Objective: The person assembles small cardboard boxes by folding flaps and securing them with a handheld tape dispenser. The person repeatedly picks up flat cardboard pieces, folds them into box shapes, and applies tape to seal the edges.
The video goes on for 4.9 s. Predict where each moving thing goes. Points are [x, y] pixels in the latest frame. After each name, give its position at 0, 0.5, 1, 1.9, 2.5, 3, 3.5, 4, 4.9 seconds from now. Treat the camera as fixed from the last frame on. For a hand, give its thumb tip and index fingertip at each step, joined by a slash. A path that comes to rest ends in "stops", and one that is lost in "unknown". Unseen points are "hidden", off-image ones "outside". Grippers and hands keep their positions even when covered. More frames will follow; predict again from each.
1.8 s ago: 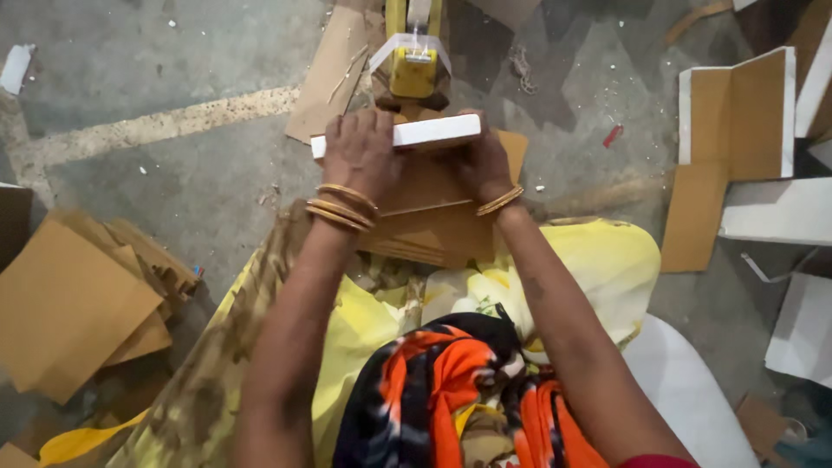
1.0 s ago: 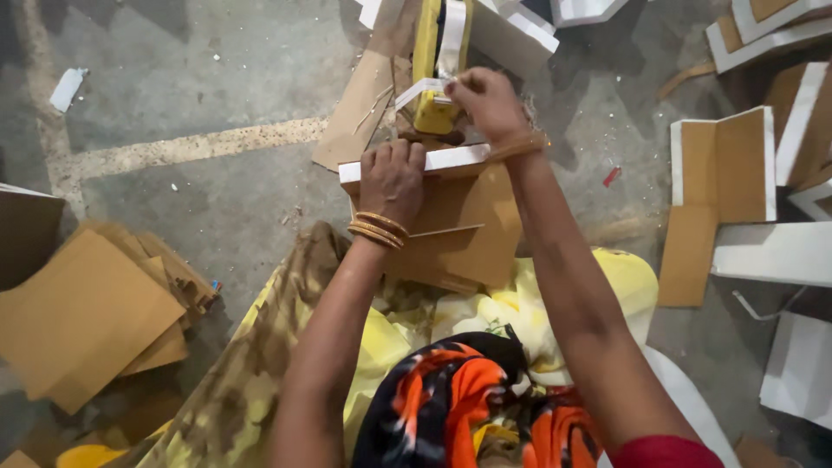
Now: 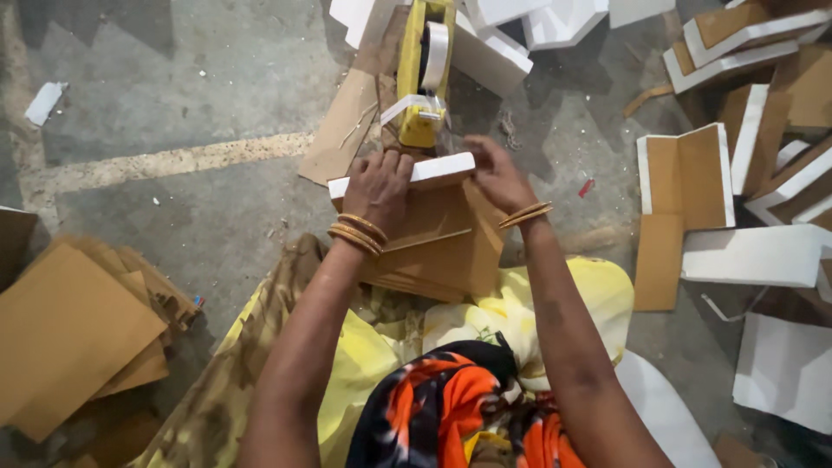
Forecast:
white foam corner piece lined with cardboard: [419, 195] [412, 198] [419, 218] [429, 213] [450, 224] [453, 209] [474, 201] [478, 201] [466, 207]
left hand: [399, 181]/[406, 163] [395, 177]/[401, 161] [411, 195]/[418, 181] [417, 194]/[427, 175] [392, 217]/[395, 189] [400, 200]/[405, 173] [414, 193]/[421, 169] [426, 196]/[423, 170] [415, 200]/[416, 170]
right hand: [468, 169]/[460, 135] [440, 134]/[445, 100] [451, 179]/[452, 133] [462, 204]/[460, 189] [492, 219]/[492, 204] [454, 84]/[453, 101] [428, 215]/[425, 208] [428, 225]/[427, 212] [429, 153]/[442, 106]

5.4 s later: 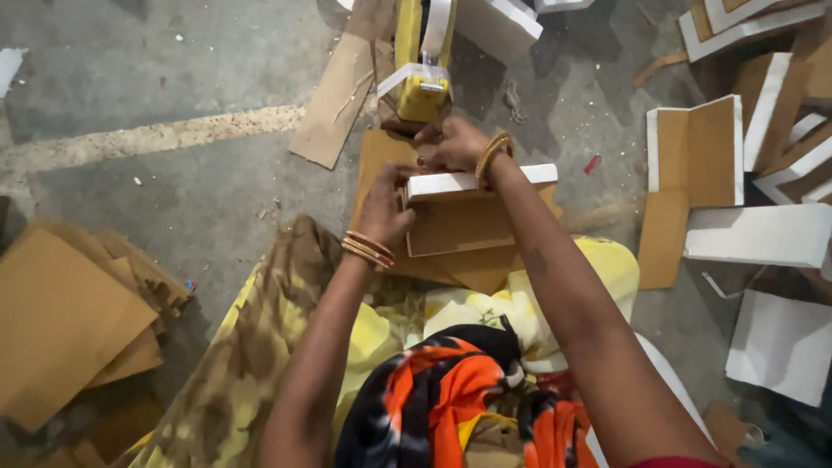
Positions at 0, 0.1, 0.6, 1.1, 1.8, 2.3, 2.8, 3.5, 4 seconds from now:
white foam corner piece lined with cardboard: [468, 205] [467, 201] [469, 197] [488, 146] [436, 144] [428, 152] [416, 176] stops
left hand: [415, 204]/[409, 164] [414, 209]/[419, 166] [407, 201]/[413, 170] [446, 192]/[410, 137] [384, 160]/[378, 112] [380, 168]/[377, 125] [400, 165]/[400, 142] [393, 166]/[395, 141] [393, 165]/[397, 140]
right hand: [424, 158]/[417, 140] [426, 160]/[417, 142] [417, 131]/[420, 119] [510, 157]/[534, 128] [503, 187]/[522, 169] [477, 157]/[483, 143] [492, 133]/[486, 121] [474, 117]/[456, 101] [452, 116]/[453, 115]

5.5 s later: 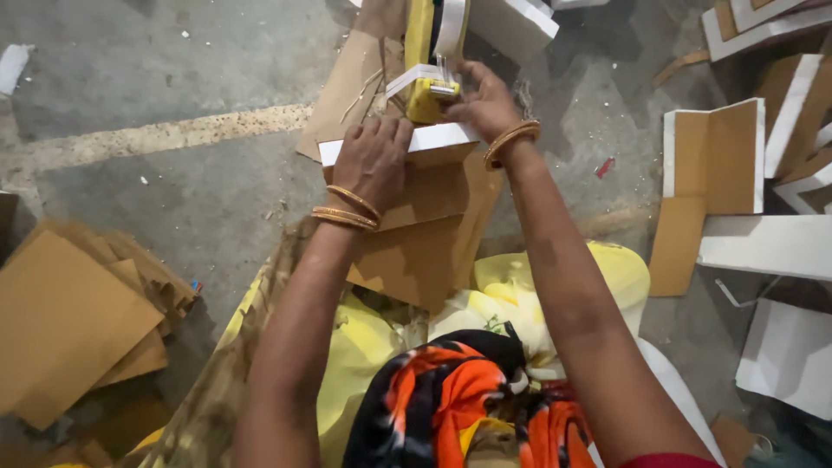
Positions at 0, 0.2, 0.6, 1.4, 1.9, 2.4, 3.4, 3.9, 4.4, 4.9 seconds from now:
white foam corner piece lined with cardboard: [419, 169] [418, 181] [426, 193] [421, 181] [443, 195] [443, 188] [470, 175] [471, 184] [472, 194] [473, 203]
left hand: [398, 148]/[405, 123] [404, 166]/[410, 139] [410, 188]/[419, 158] [395, 171]/[412, 146] [389, 187]/[390, 157] [403, 175]/[403, 149] [434, 176]/[420, 145] [429, 183]/[410, 138] [404, 207]/[411, 167] [439, 205]/[442, 162]
right hand: [444, 110]/[453, 59] [450, 138]/[463, 84] [456, 151]/[455, 125] [466, 177]/[467, 165] [521, 121]/[511, 107] [444, 155]/[443, 153] [460, 185]/[460, 175] [445, 119]/[462, 70] [432, 142]/[455, 78] [435, 148]/[441, 100]

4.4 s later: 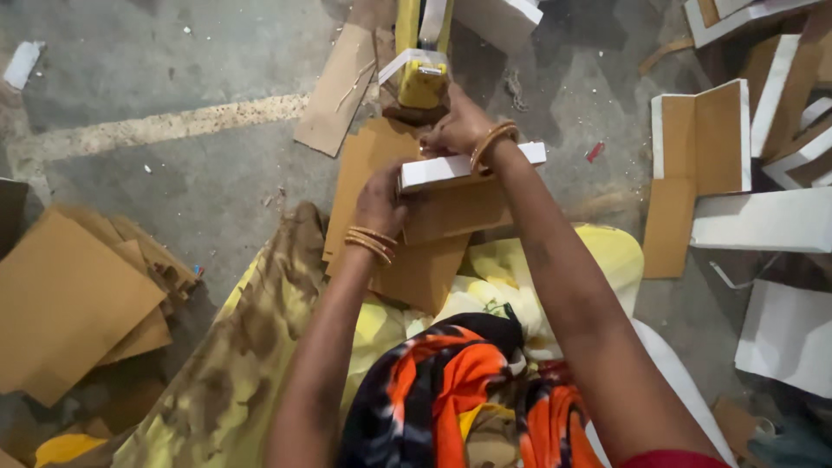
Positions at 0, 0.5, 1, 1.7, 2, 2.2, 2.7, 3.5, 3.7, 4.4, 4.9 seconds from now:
plain white foam corner piece: [498, 22] [498, 22] [498, 22] [498, 22] [498, 22] [488, 18] [546, 96] [471, 171] [543, 165] [532, 151] [493, 159]
creased brown cardboard sheet: [406, 250] [406, 250] [406, 250] [406, 250] [406, 250] [406, 250] [406, 250] [404, 240] [403, 233] [417, 212] [417, 222]
left hand: [400, 206]/[406, 166] [433, 202]/[435, 159] [420, 196]/[409, 167] [419, 207]/[402, 165] [419, 214]/[406, 169] [420, 216]/[406, 172] [407, 206]/[405, 167] [388, 220]/[364, 197] [382, 210]/[366, 189] [382, 226]/[353, 178] [371, 221]/[358, 173]
right hand: [425, 141]/[446, 80] [429, 147]/[434, 101] [431, 151]/[443, 103] [439, 97]/[431, 17] [489, 49]/outside [511, 52]/[534, 11] [556, 134]/[560, 127] [496, 239]/[507, 229] [531, 227]/[542, 208] [525, 225]/[541, 213] [504, 232]/[523, 213]

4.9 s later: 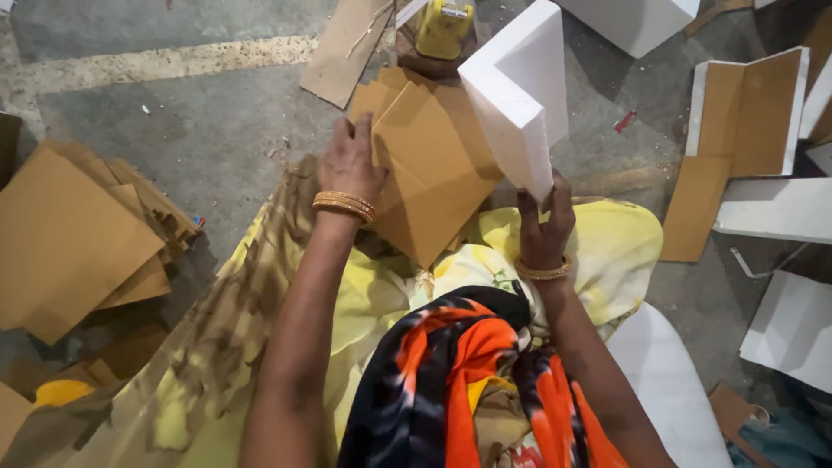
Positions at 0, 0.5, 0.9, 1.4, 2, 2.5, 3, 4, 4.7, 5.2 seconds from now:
plain white foam corner piece: [520, 97] [530, 103] [537, 103] [438, 182] [425, 171] [457, 158] [434, 146] [458, 120] [459, 131] [414, 147]
creased brown cardboard sheet: [426, 169] [417, 178] [408, 182] [445, 99] [391, 212] stops
left hand: [377, 168]/[366, 114] [432, 176]/[450, 130] [415, 183]/[430, 124] [404, 83]/[404, 78] [442, 166]/[445, 138] [446, 166]/[450, 131] [387, 124]/[375, 105] [435, 135]/[408, 104] [441, 136]/[413, 104] [419, 131]/[400, 121]
right hand: [520, 190]/[542, 169] [525, 190]/[546, 171] [525, 194]/[546, 175] [476, 224]/[466, 210] [438, 227]/[434, 185] [468, 160]/[482, 132] [455, 155]/[503, 96] [454, 141]/[480, 102] [455, 133]/[477, 104] [495, 113]/[488, 74]

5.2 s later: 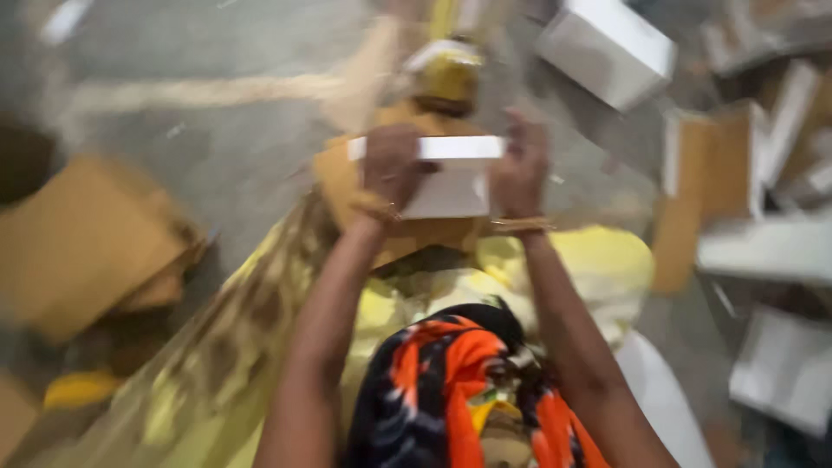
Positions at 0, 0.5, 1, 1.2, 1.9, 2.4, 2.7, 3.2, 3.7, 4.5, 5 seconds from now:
plain white foam corner piece: [439, 172] [442, 129] [477, 149] [477, 148] [466, 148] [485, 164] [425, 165] [442, 164] [447, 166] [451, 161] [449, 155]
bunch of brown cardboard sheets: [85, 247] [85, 247] [137, 222] [133, 217] [124, 237] [150, 175] [441, 1] [610, 138] [597, 138] [584, 137] [584, 137]
brown cardboard liner sheet: hidden hidden hidden hidden hidden hidden hidden hidden hidden [589, 131] [511, 154]
left hand: [437, 160]/[422, 149] [432, 145]/[435, 138] [467, 169]/[468, 157] [460, 168]/[459, 154] [421, 156]/[412, 136] [405, 144]/[390, 120] [418, 154]/[404, 124] [430, 157]/[420, 123] [435, 161]/[427, 123] [440, 158]/[431, 125] [442, 151]/[431, 125]
right hand: [510, 154]/[507, 118] [236, 166]/[222, 144] [173, 193]/[175, 155] [175, 188]/[181, 155] [181, 210]/[175, 191] [262, 164]/[248, 147] [551, 62]/[566, 26] [632, 163]/[632, 156] [589, 160]/[655, 123] [608, 152]/[612, 133] [487, 211]/[474, 201]

